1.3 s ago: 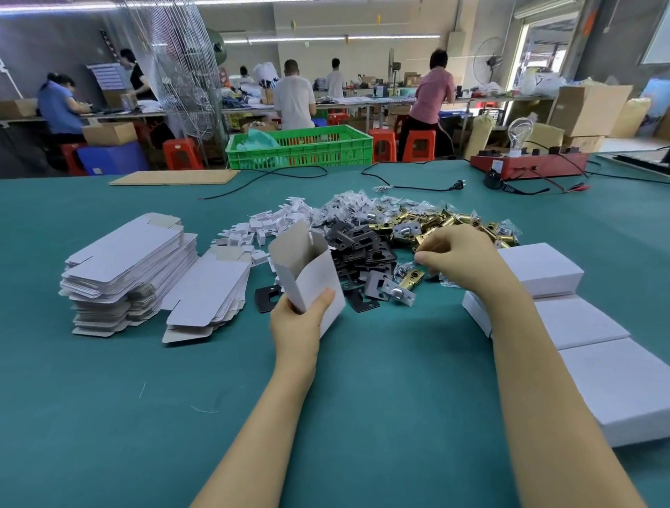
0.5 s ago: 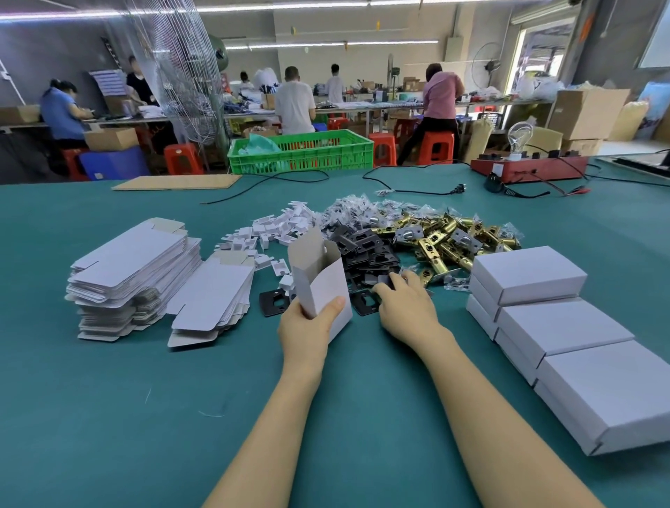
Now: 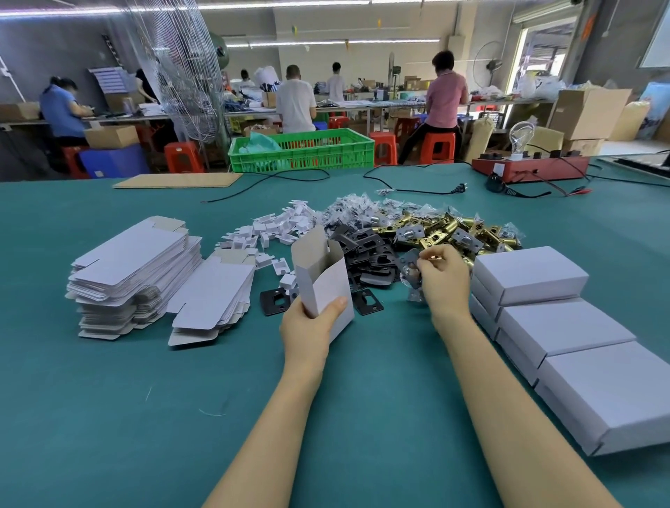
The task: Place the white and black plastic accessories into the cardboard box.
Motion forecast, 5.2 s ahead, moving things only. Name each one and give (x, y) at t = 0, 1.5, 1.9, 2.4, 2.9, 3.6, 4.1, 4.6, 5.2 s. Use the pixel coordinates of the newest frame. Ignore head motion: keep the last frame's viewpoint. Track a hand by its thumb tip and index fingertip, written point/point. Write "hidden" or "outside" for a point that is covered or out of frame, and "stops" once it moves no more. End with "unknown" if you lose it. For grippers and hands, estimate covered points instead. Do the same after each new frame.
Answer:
white cardboard box: (325, 287) (365, 301) (363, 306) (364, 301) (319, 288) (331, 282) stops
black strike plate: (412, 266) (384, 249) (364, 279) hidden hidden hidden hidden hidden hidden
left hand: (342, 297)/(332, 293) (378, 324)/(373, 304) (378, 324)/(373, 305) (379, 324)/(373, 302) (341, 292)/(327, 283) (344, 297)/(335, 300) (344, 297)/(335, 291) stops
right hand: (424, 263)/(418, 257) (397, 245)/(393, 243) (374, 268)/(364, 268) (388, 251)/(376, 255) (448, 232)/(439, 237) (420, 235)/(412, 238) (351, 211)/(347, 204) (332, 231)/(333, 222) (372, 214)/(371, 211)

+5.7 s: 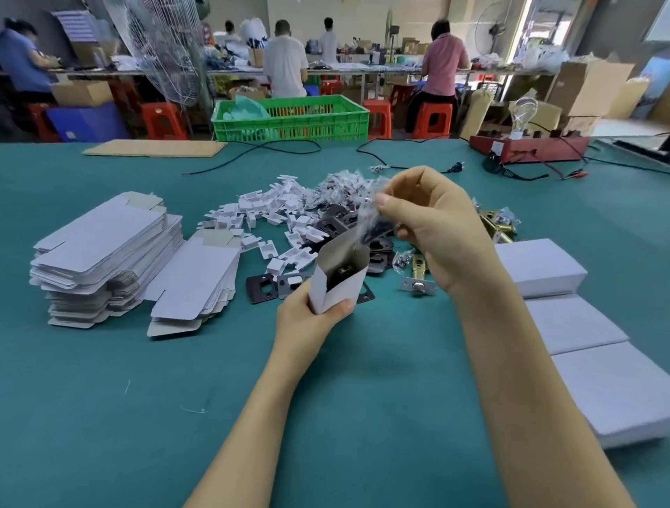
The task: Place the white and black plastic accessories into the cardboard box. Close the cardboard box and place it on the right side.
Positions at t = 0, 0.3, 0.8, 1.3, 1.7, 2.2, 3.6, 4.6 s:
white cardboard box: (339, 279) (340, 282) (335, 283) (364, 304) (363, 301) (367, 307) stops
small clear bag of screws: (372, 218) (347, 252) hidden hidden hidden hidden hidden hidden
left hand: (352, 299)/(342, 281) (354, 302)/(349, 283) (350, 295)/(343, 277) (371, 311)/(371, 284) (369, 292)/(367, 265) (356, 276)/(371, 265) (369, 273)/(365, 267) (362, 278)/(360, 258)
right hand: (372, 200)/(386, 195) (357, 236)/(355, 231) (360, 221)/(350, 219) (395, 263)/(363, 272) (388, 262)/(353, 267) (393, 260)/(354, 265) (389, 272)/(377, 269) (392, 275)/(388, 262)

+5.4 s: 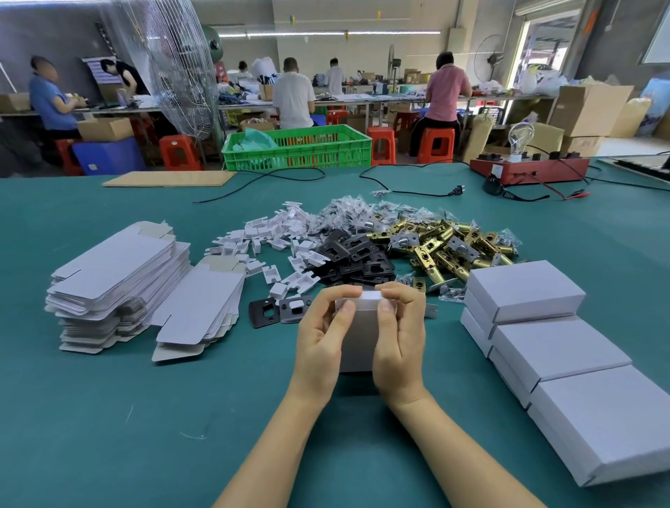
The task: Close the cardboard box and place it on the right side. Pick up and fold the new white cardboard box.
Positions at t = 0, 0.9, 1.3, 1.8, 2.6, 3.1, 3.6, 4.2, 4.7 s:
white cardboard box: (360, 332) (362, 329) (362, 315) (358, 330) (577, 335) (556, 333) (570, 334) stops
white cardboard box: (199, 300) (199, 300) (199, 300) (199, 300) (199, 300) (199, 300) (199, 300) (203, 293) (260, 259)
left hand: (352, 303)/(365, 294) (350, 302)/(361, 299) (361, 313)/(343, 285) (345, 311)/(347, 307) (331, 295)/(354, 303) (328, 293)/(354, 302) (322, 301)/(335, 310) (222, 311)/(196, 293) (241, 285)/(242, 314)
right hand: (386, 299)/(383, 288) (383, 298)/(383, 293) (378, 291)/(377, 277) (351, 377)/(349, 284) (537, 331)/(581, 330) (516, 333)/(570, 317) (376, 333)/(384, 362) (383, 325)/(385, 352) (382, 324)/(384, 351)

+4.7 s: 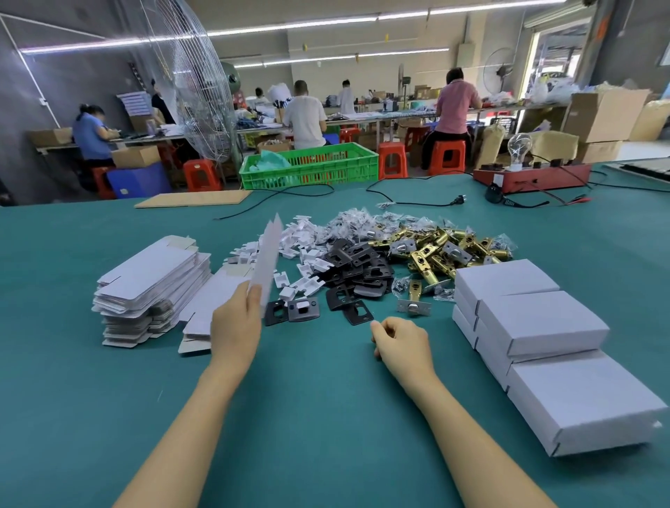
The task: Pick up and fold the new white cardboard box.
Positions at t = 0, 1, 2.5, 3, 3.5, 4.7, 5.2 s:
white cardboard box: (267, 262) (369, 295) (356, 309) (356, 307) (354, 309) (365, 308) (365, 313)
left hand: (252, 285)/(253, 311) (351, 337)/(363, 309) (328, 355)/(346, 293) (336, 354)/(358, 293) (356, 352)/(332, 290) (347, 304)/(340, 294) (350, 316)/(343, 284)
right hand: (376, 320)/(379, 344) (378, 287)/(351, 294) (357, 311)/(381, 294) (364, 307)/(383, 300) (354, 308)/(376, 317) (390, 288)/(373, 291) (392, 288)/(381, 299)

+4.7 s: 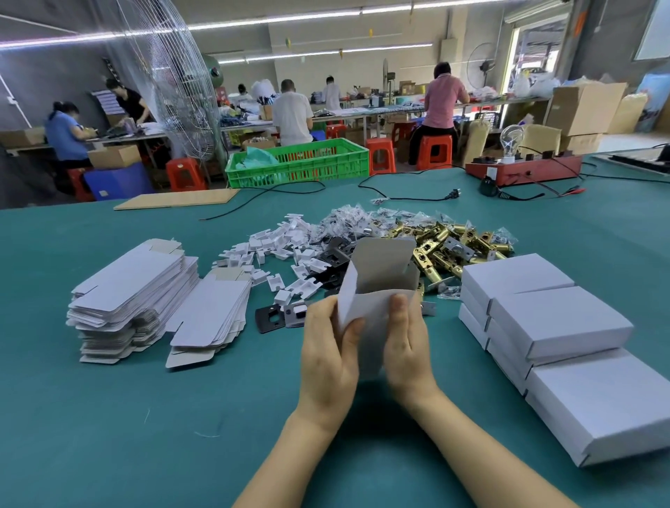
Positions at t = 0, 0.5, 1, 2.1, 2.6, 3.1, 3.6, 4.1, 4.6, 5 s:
white cardboard box: (375, 314) (375, 319) (369, 323) (363, 323) (357, 331) (361, 337) (364, 341) stops
left hand: (354, 310)/(344, 298) (356, 321)/(348, 287) (350, 313)/(354, 291) (338, 297)/(347, 288) (328, 285)/(339, 295) (336, 295)/(338, 271) (338, 279)/(352, 279) (344, 287)/(350, 281) (345, 290)/(352, 281) (347, 295)/(354, 287)
right hand: (402, 291)/(380, 293) (404, 291)/(389, 302) (395, 293)/(384, 301) (387, 292)/(386, 270) (392, 280)/(377, 283) (386, 281)/(371, 262) (378, 272)/(373, 285) (378, 283)/(372, 280) (382, 282)/(374, 276) (384, 287)/(376, 281)

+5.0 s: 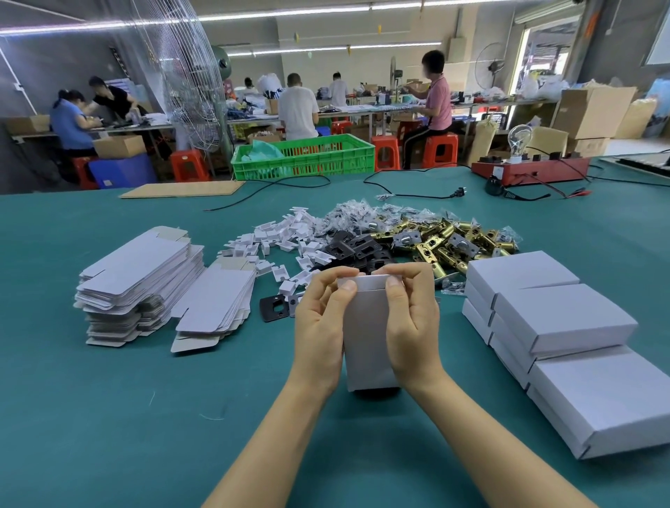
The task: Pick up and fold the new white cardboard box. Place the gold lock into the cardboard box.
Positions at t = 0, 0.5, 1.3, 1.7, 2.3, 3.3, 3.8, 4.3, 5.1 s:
white cardboard box: (367, 332) (369, 333) (391, 313) (375, 308) (355, 310) (349, 311) (346, 310) (345, 310) (356, 313)
gold lock latch: (425, 288) (425, 288) (425, 288) (425, 288) (425, 288) (417, 291) (414, 292) (412, 278) (371, 262)
left hand: (354, 284)/(362, 276) (357, 281)/(365, 279) (381, 307)/(379, 281) (364, 328)/(369, 305) (355, 310)/(344, 293) (364, 322)/(355, 307) (357, 319)/(348, 305) (358, 318)/(348, 305) (369, 321)/(359, 303)
right hand: (391, 278)/(384, 270) (390, 277)/(385, 274) (428, 269)/(427, 260) (417, 264)/(384, 289) (371, 330)/(370, 298) (403, 282)/(403, 286) (421, 291)/(420, 289) (403, 276)/(415, 269) (376, 236)/(394, 225)

